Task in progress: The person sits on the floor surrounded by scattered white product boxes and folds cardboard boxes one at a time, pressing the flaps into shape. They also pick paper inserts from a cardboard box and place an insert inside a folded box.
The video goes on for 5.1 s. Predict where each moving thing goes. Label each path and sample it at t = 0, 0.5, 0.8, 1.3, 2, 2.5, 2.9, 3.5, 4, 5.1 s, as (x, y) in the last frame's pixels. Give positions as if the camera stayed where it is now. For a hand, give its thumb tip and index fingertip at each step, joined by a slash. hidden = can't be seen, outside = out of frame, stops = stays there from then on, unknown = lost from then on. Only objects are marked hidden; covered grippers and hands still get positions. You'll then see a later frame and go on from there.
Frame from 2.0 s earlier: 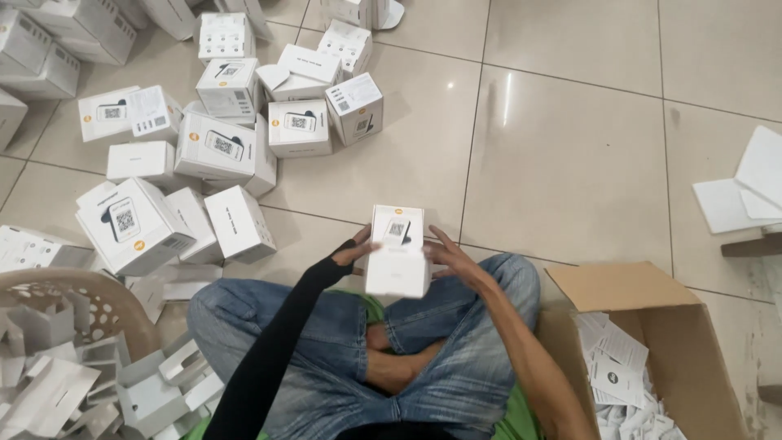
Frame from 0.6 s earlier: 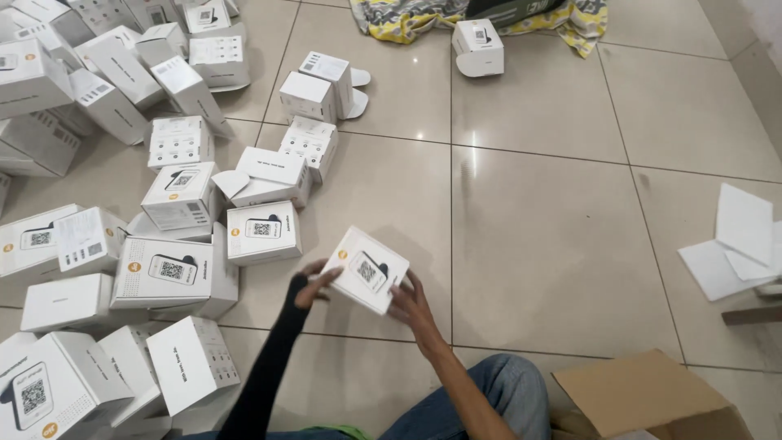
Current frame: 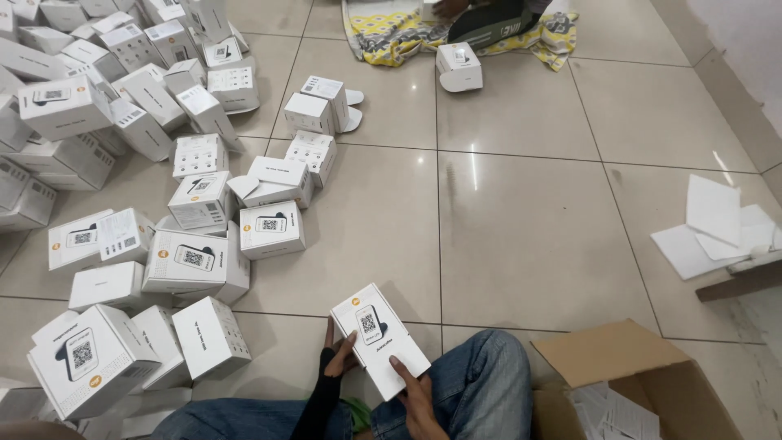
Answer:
white product box: (379, 339) (383, 354) (387, 383) (341, 359) (375, 362) (383, 363) (375, 343) stops
white cardboard tray with holes: hidden hidden hidden hidden (373, 326) (362, 263) (362, 263) (362, 263) (367, 259) (379, 334)
left hand: (351, 352)/(337, 338) (345, 366)/(347, 342) (342, 374)/(347, 354) (328, 387)/(327, 359) (364, 381)/(350, 354) (370, 385)/(355, 347) (369, 380)/(360, 344) (379, 370)/(372, 359) (352, 276)/(343, 239) (364, 328)/(340, 300)
right hand: (395, 360)/(407, 359) (389, 367)/(391, 358) (397, 410)/(400, 399) (361, 365)/(363, 346) (373, 351)/(377, 315) (406, 380)/(402, 346) (404, 376)/(400, 346) (420, 339)/(402, 329) (385, 270)/(380, 234) (399, 322)/(405, 282)

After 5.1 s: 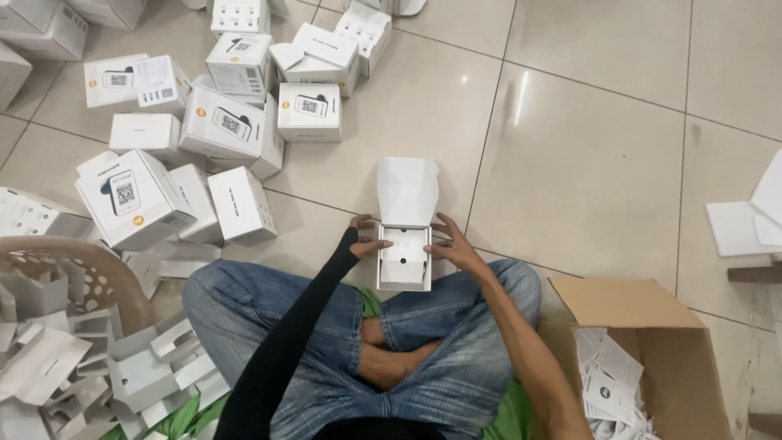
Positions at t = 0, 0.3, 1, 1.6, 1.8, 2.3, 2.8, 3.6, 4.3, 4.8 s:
white product box: (404, 242) (400, 252) (401, 259) (400, 265) (394, 269) (460, 121) outside outside outside hidden
white product box: (309, 112) (309, 112) (309, 112) (309, 112) (309, 112) (309, 112) (309, 144) (391, 245) (382, 262) (399, 253)
white cardboard tray with holes: (403, 254) (400, 275) hidden hidden hidden hidden hidden hidden hidden hidden
left hand: (389, 245)/(369, 215) (392, 213)/(381, 192) (387, 258)/(376, 221) (349, 260)/(342, 229) (377, 268)/(368, 233) (430, 181)/(412, 138) (314, 172)/(278, 154) (359, 234)/(360, 219) (358, 279)/(348, 253) (504, 318)/(510, 289)
right hand: (425, 248)/(439, 212) (420, 216)/(433, 197) (419, 254)/(421, 227) (438, 269)/(443, 241) (426, 257)/(431, 234) (456, 177)/(470, 155) (336, 160)/(350, 145) (408, 272)/(429, 259) (384, 269)/(388, 241) (633, 423)/(636, 405)

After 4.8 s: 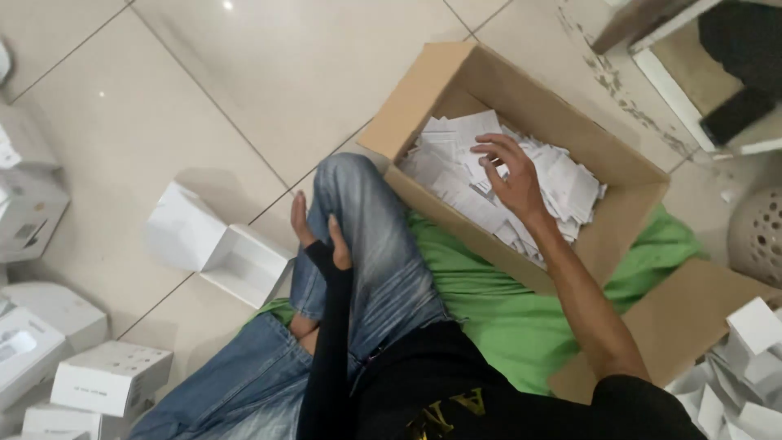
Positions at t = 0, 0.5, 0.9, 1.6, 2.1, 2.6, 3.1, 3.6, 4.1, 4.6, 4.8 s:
white product box: (232, 257) (232, 257) (232, 257) (232, 257) (232, 257) (232, 257) (232, 257) (256, 245) (267, 247) stops
paper leaflets: (477, 144) (484, 167) (450, 141) (455, 144) (464, 130) (353, 199) (332, 250) (278, 247) (265, 241) (275, 253) (279, 258)
left hand: (327, 218)/(299, 199) (475, 184)/(475, 128) (447, 148)/(440, 138) (446, 149)/(447, 132) (440, 137)/(439, 130) (357, 196)/(360, 188) (325, 257)/(316, 245) (267, 261)/(252, 252) (265, 245)/(233, 248) (198, 371)/(157, 376) outside
right hand: (480, 165)/(470, 152) (508, 163)/(493, 147) (494, 149)/(489, 119) (507, 144)/(508, 131) (475, 150)/(464, 143) (428, 158)/(424, 142) (418, 162)/(424, 160) (263, 248)/(243, 230) (260, 262)/(238, 248) (193, 341)/(170, 331) outside

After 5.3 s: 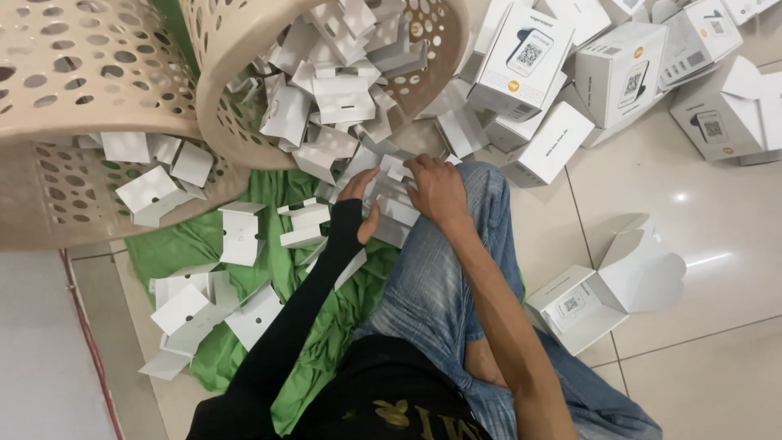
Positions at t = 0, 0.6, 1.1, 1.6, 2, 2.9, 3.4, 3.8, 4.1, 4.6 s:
folded white cardboard divider: (393, 181) (438, 167) (559, 284) (567, 334) (588, 311) (582, 315) stops
white cardboard tray with holes: (241, 235) (241, 235) (241, 235) (241, 235) (241, 235) (241, 235) (237, 251) (248, 272) (367, 270) (604, 357)
left hand: (375, 204)/(376, 167) (407, 218)/(383, 167) (557, 334)/(602, 287) (608, 347)/(626, 337) (630, 317)/(647, 311) (360, 273)/(371, 260) (243, 286)/(189, 257) (254, 273)/(209, 249) (356, 265)/(339, 244) (582, 344)/(616, 307)
right hand: (410, 185)/(408, 165) (477, 197)/(486, 182) (581, 338)/(604, 345) (648, 387)/(681, 380) (652, 340)/(668, 331) (435, 263)/(431, 244) (294, 309)/(270, 285) (303, 293)/(291, 271) (368, 324)/(394, 276) (612, 406)/(670, 379)

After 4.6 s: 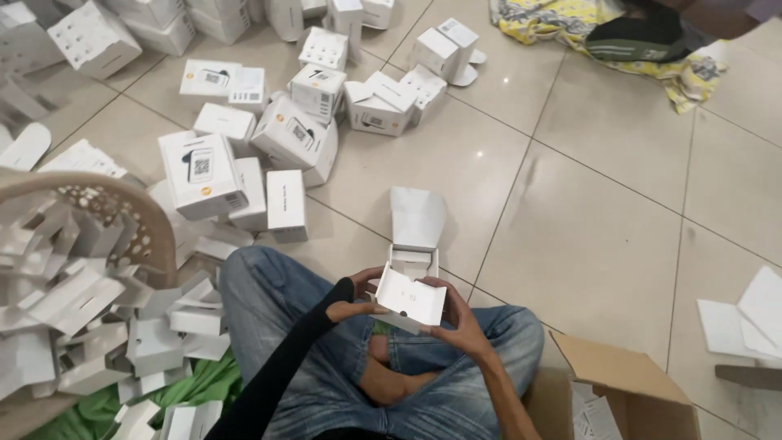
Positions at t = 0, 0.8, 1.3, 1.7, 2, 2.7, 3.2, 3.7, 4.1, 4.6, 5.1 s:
white product box: (414, 251) (414, 251) (414, 251) (414, 251) (420, 250) (424, 249) (430, 245) (407, 254) (410, 266) (414, 275) (484, 196)
white cardboard tray with holes: (409, 301) (426, 251) (426, 252) (424, 257) (423, 257) (430, 254) (430, 254) hidden hidden hidden hidden
left hand: (382, 306)/(384, 265) (405, 265)/(408, 225) (407, 265)/(411, 226) (409, 261)/(396, 218) (406, 266)/(405, 242) (412, 244)/(414, 216) (415, 242)/(420, 210) (380, 232)/(390, 231) (403, 260)/(396, 232) (398, 299)/(392, 268) (443, 241)/(445, 203)
right hand: (425, 325)/(434, 275) (442, 269)/(445, 226) (447, 270)/(449, 231) (440, 270)/(450, 233) (425, 272)/(445, 225) (448, 240)/(449, 226) (452, 246)/(456, 224) (465, 258)/(465, 244) (437, 250)/(449, 234) (430, 303)/(435, 282) (474, 253)/(477, 243)

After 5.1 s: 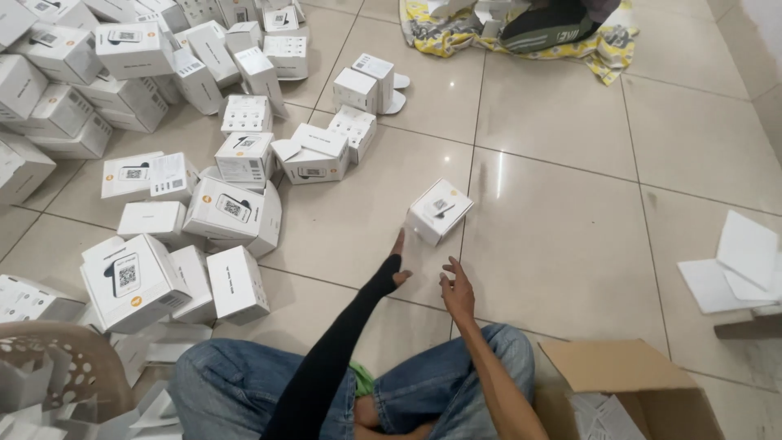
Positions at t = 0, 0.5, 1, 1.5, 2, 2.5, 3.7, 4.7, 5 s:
white product box: (439, 210) (511, 54) (511, 54) (511, 54) (511, 54) (511, 54) hidden hidden hidden
white product box: (237, 284) (237, 284) (223, 285) (330, 343) (395, 318) (394, 315) (355, 285) stops
left hand: (407, 271)/(399, 231) (320, 274)/(314, 241) (231, 285)/(196, 259) (340, 319)/(333, 289) (365, 313)/(356, 309) (392, 324)/(398, 321) (565, 393)/(552, 398) (610, 407)/(620, 383) (607, 408)/(608, 395)
right hand: (440, 277)/(442, 265) (358, 269)/(353, 258) (238, 301)/(245, 270) (343, 343)/(360, 291) (420, 326)/(431, 300) (418, 282)/(419, 269) outside outside/(640, 437) outside

